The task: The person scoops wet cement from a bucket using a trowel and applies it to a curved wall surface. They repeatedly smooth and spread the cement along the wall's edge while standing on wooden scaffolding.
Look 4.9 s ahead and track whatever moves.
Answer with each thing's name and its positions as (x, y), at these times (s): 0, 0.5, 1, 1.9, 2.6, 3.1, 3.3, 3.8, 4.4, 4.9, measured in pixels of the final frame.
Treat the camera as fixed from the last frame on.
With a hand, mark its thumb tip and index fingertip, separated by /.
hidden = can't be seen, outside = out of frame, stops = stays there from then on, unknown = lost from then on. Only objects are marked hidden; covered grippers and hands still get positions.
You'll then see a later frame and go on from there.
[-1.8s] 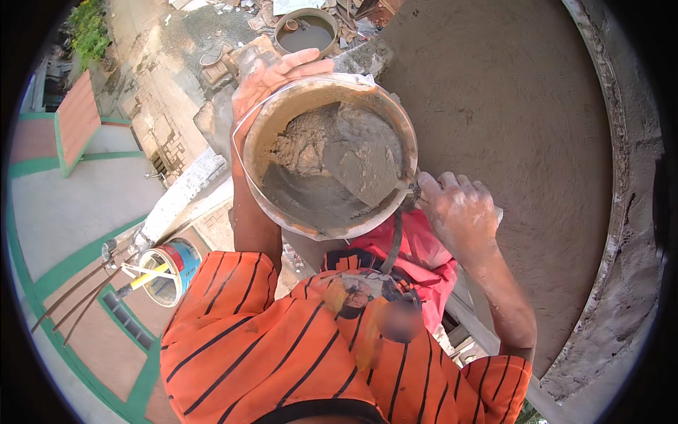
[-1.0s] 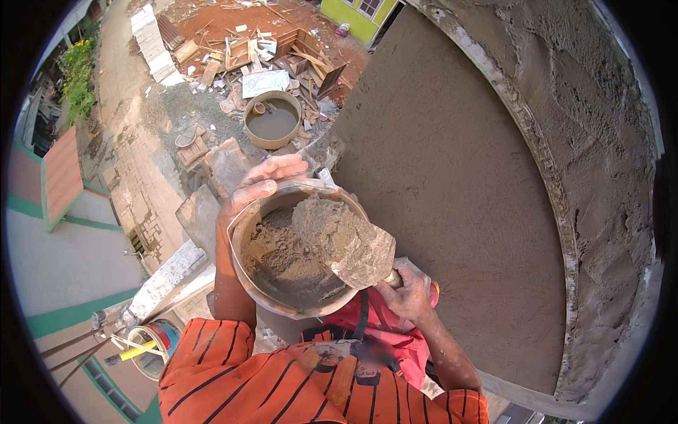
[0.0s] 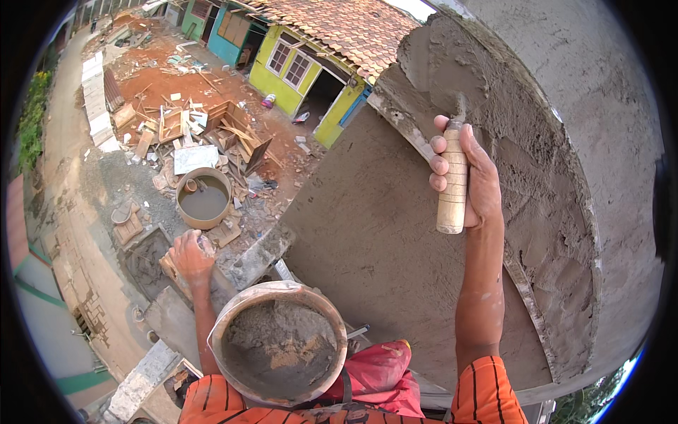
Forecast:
pointed trowel with wooden handle: (458, 117) (528, 154) (417, 255) outside (549, 55) (558, 105) (409, 284) (447, 214) (542, 117) (366, 353)
left hand: (203, 241)/(197, 233) (206, 242)/(200, 234) (204, 242)/(198, 234) (207, 245)/(201, 235) (202, 246)/(196, 236) (201, 247)/(196, 236) (210, 242)/(205, 234) (195, 248)/(193, 241) (201, 249)/(198, 244) (195, 261)/(193, 248)
right hand: (472, 126)/(440, 122) (533, 180)/(507, 164) (427, 309)/(429, 295) (523, 4)/outside (575, 81)/(572, 61) (554, 155)/(553, 163) (392, 364)/(390, 356) (442, 265)/(446, 257) (540, 120)/(538, 148) (398, 380)/(400, 363)

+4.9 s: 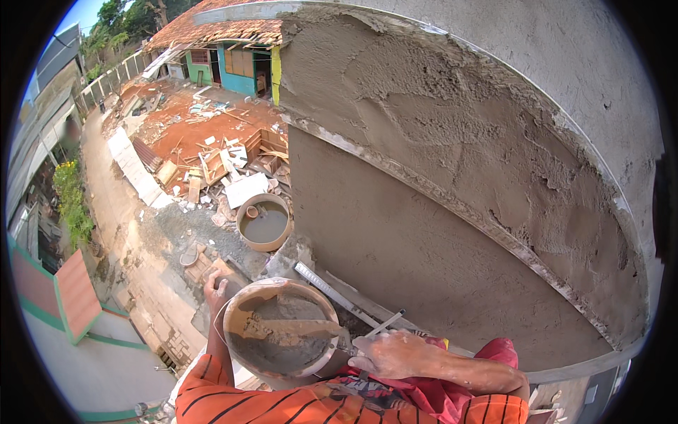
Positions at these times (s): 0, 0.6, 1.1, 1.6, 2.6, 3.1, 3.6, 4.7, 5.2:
cement bucket with wire handle: (281, 330) (281, 330) (416, 361) (537, 397) (509, 418) (509, 418) (510, 418) outside (517, 419)
pointed trowel with wooden handle: (323, 334) (441, 316) (568, 327) (572, 420) outside outside outside outside (533, 423)
left hand: (224, 282)/(222, 273) (272, 294)/(288, 288) (441, 300)/(449, 290) (557, 378)/(556, 376) (523, 392)/(522, 393) (521, 392)/(519, 391) (524, 395)/(516, 393) (537, 410)/(532, 415) (537, 393)/(525, 402)
right hand: (355, 360)/(366, 345) (439, 353)/(432, 353) (537, 379)/(541, 357) (560, 422)/(562, 418) outside outside outside outside outside

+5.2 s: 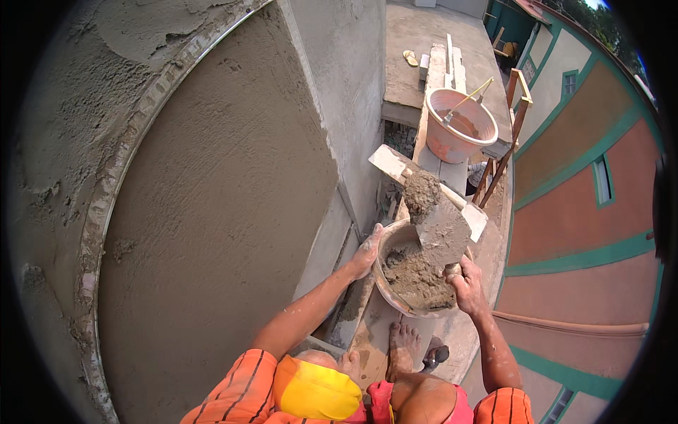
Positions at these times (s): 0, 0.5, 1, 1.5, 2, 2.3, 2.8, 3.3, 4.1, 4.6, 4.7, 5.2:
cement bucket with wire handle: (422, 270) (422, 266) (422, 266) (422, 266) (422, 266) (430, 267) (438, 266) (425, 287) (425, 287) (425, 287) (425, 287) (428, 266)
pointed trowel with wooden handle: (447, 244) (336, 35) (253, 7) (247, 66) (460, 291) (462, 280) (457, 298) (417, 219) outside (334, 143) (433, 229) (455, 281)
left hand: (378, 225)/(397, 228) (342, 250)/(351, 252) (326, 266)/(337, 268) (341, 265)/(347, 262) (365, 256)/(374, 252) (393, 264)/(396, 249) (398, 280)/(408, 258) (366, 271)/(372, 257) (337, 281)/(346, 265) (335, 283)/(344, 271) (340, 282)/(348, 271) (374, 271)/(384, 255)
right hand: (451, 275)/(447, 260) (336, 97)/(354, 69) (265, 70)/(285, 42) (271, 147)/(278, 89) (488, 301)/(484, 285) (486, 278)/(490, 278) (467, 304)/(463, 312) (426, 259)/(410, 236) (235, 33)/outside (381, 229)/(346, 158) (467, 280)/(437, 251) (481, 279)/(491, 278)

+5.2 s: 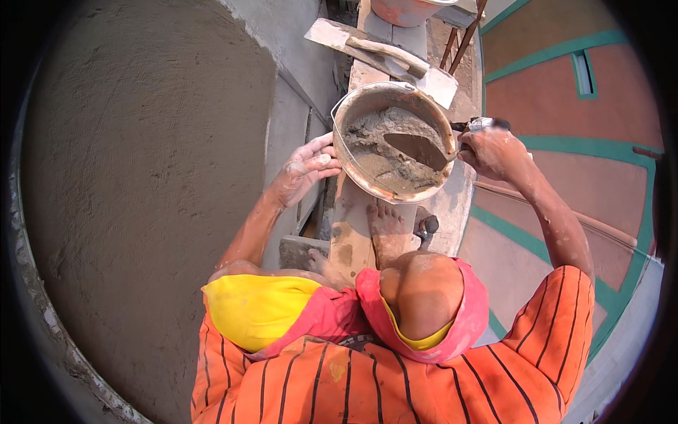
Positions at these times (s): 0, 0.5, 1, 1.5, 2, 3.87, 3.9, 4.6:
cement bucket with wire handle: (393, 142) (416, 144) (383, 146) stops
pointed trowel with wooden handle: (434, 157) (442, 179) (350, 81) hidden hidden hidden hidden hidden
left hand: (329, 158)/(341, 136) (348, 184)/(372, 144) (315, 178)/(332, 151) (291, 180)/(307, 157) (288, 179)/(303, 155) (239, 208)/(215, 145) (237, 209)/(214, 146) (247, 180)/(233, 131)
right hand: (466, 154)/(477, 153) (448, 198)/(448, 191) (380, 137)/(359, 115) unknown

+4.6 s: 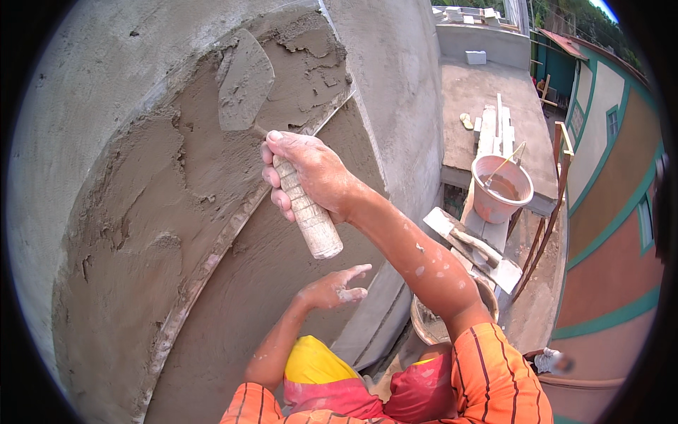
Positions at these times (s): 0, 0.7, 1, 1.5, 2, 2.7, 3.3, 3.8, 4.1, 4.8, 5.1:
cement bucket with wire handle: (450, 311) (450, 311) (450, 311) (450, 311) (450, 311) (450, 311) (450, 311) (450, 311) (441, 307) (383, 296) (378, 309)
pointed trowel with wooden handle: (260, 129) (346, 60) (288, 78) (333, 48) (321, 65) (325, 141) (525, 301) (351, 382) stops
left hand: (368, 294)/(368, 266) (361, 291)/(360, 265) (358, 290)/(358, 265) (355, 288)/(356, 264) (357, 289)/(357, 265) (353, 286)/(353, 265) (384, 324)/(388, 311) (377, 333)/(381, 321) (375, 328)/(379, 315) (366, 289)/(354, 271) (360, 311)/(367, 310)
right hand: (270, 135)/(269, 162) (360, 62)/(360, 77) (290, 98)/(308, 103) (340, 64)/(349, 70) (310, 98)/(326, 100) (349, 214)/(333, 226) (499, 331)/(503, 318) (433, 338)/(435, 321) (419, 328)/(426, 319) (387, 310)/(399, 306) (374, 332)/(376, 326)

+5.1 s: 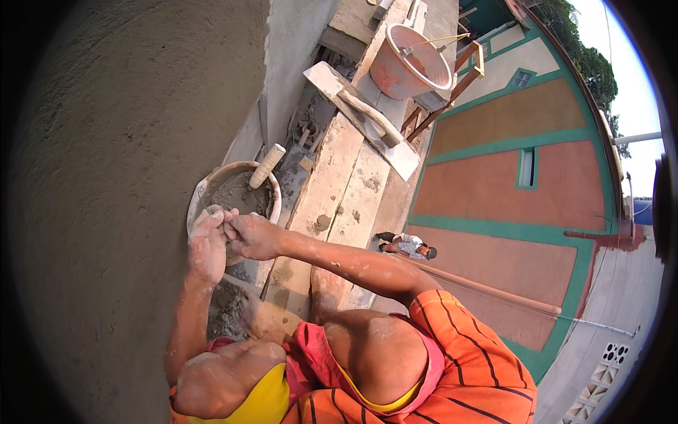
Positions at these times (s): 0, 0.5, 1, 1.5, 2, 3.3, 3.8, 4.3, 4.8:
cement bucket with wire handle: (235, 207) (228, 255) (216, 301) (213, 304) stops
long rectangular plastering float: (362, 118) (362, 118) (362, 118) (362, 118) (353, 111) (212, 264) (217, 289) (213, 303) (212, 299)
left hand: (210, 219)/(220, 214) (223, 265)/(230, 263) (214, 309)/(220, 310) (221, 310)/(220, 310) (225, 273)/(220, 265) (230, 258)/(218, 239) (225, 291)/(214, 276) (219, 310)/(206, 303) (217, 314)/(207, 311)
right hand: (236, 244)/(236, 234) (307, 244)/(300, 230) (356, 239)/(350, 226) (371, 229)/(369, 220) (382, 139)/(394, 120) (236, 248)/(223, 245) (346, 203)/(330, 192) (388, 220)/(383, 208) (389, 216)/(387, 205)

